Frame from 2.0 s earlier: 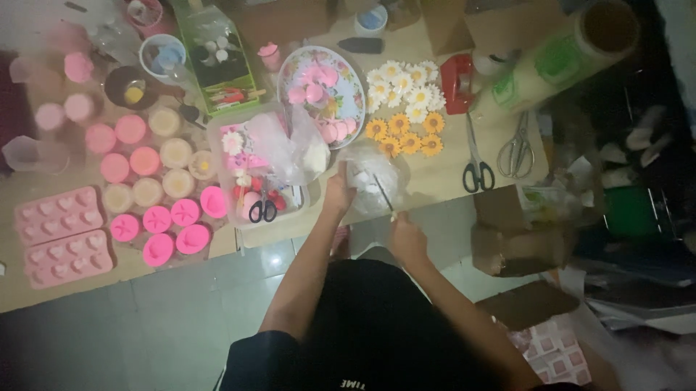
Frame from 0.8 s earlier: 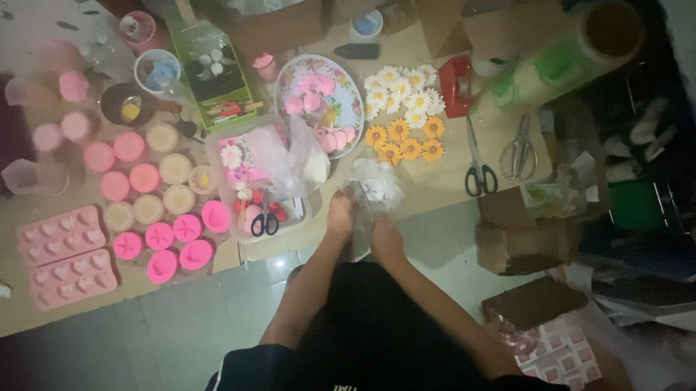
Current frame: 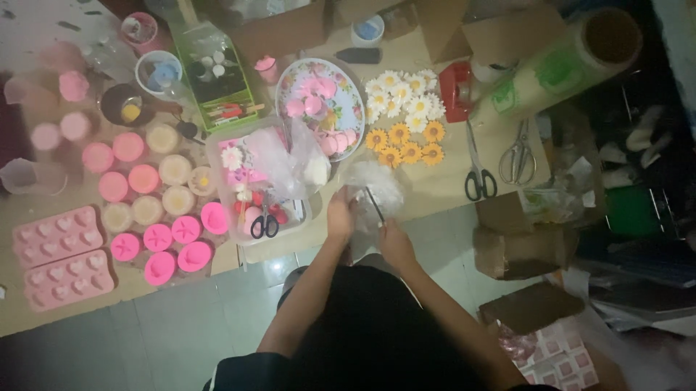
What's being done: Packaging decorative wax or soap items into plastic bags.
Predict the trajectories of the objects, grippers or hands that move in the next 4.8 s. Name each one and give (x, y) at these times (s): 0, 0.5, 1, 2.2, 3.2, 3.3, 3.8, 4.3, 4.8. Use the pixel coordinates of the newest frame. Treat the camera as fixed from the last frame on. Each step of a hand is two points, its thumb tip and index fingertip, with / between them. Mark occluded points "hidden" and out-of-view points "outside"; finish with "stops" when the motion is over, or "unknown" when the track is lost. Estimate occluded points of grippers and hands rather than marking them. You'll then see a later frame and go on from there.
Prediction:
right hand: (381, 226)/(387, 227) (377, 224)/(380, 223) (371, 221)/(376, 215) (374, 222)/(375, 217) (374, 225)/(380, 219) (373, 225)/(377, 225) (371, 229)/(375, 225) (373, 231)/(375, 232) (373, 237)/(377, 238)

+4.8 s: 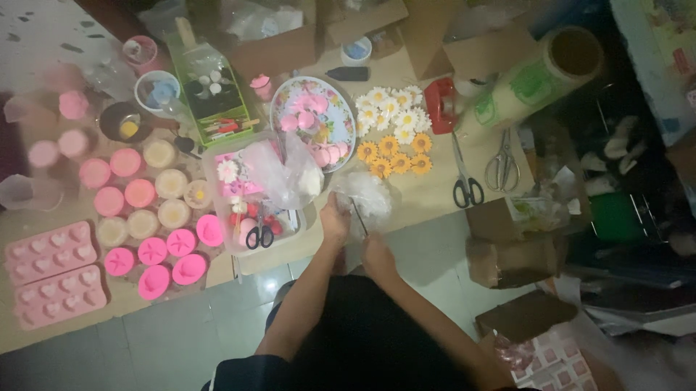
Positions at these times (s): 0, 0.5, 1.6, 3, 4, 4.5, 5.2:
clear plastic bag of white wax pieces: (363, 200) (364, 200) (363, 201) (366, 199) (366, 197) (377, 195) (379, 200)
small knife: (361, 222) (362, 225) (373, 222) (367, 217) (364, 218) (385, 207) (386, 217)
left hand: (346, 211)/(335, 192) (346, 211)/(335, 191) (353, 203)/(338, 190) (351, 209)/(344, 192) (350, 211)/(341, 192) (358, 207)/(359, 176) (353, 214)/(361, 183)
right hand: (366, 242)/(369, 243) (365, 243)/(366, 243) (378, 234)/(380, 245) (367, 228)/(369, 235) (369, 231)/(371, 243) (385, 220)/(386, 234) (390, 225)/(392, 232)

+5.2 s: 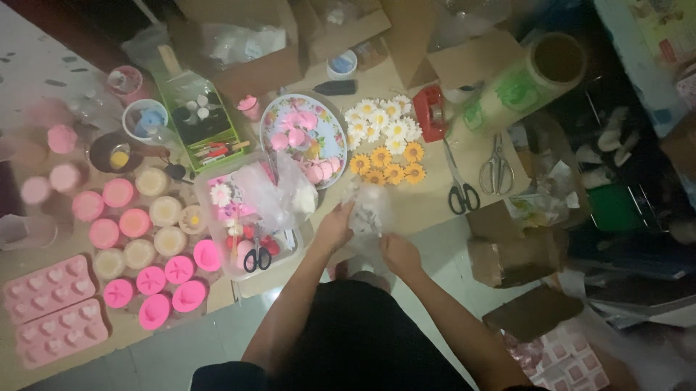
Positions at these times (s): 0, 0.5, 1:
clear plastic bag of white wax pieces: (371, 214) (369, 219) (266, 224)
small knife: (380, 230) (404, 246) (357, 211)
left hand: (346, 230)/(351, 199) (352, 228)/(345, 192) (240, 239)/(202, 173)
right hand: (383, 238)/(387, 244) (410, 252)/(412, 253) (369, 233)/(367, 219)

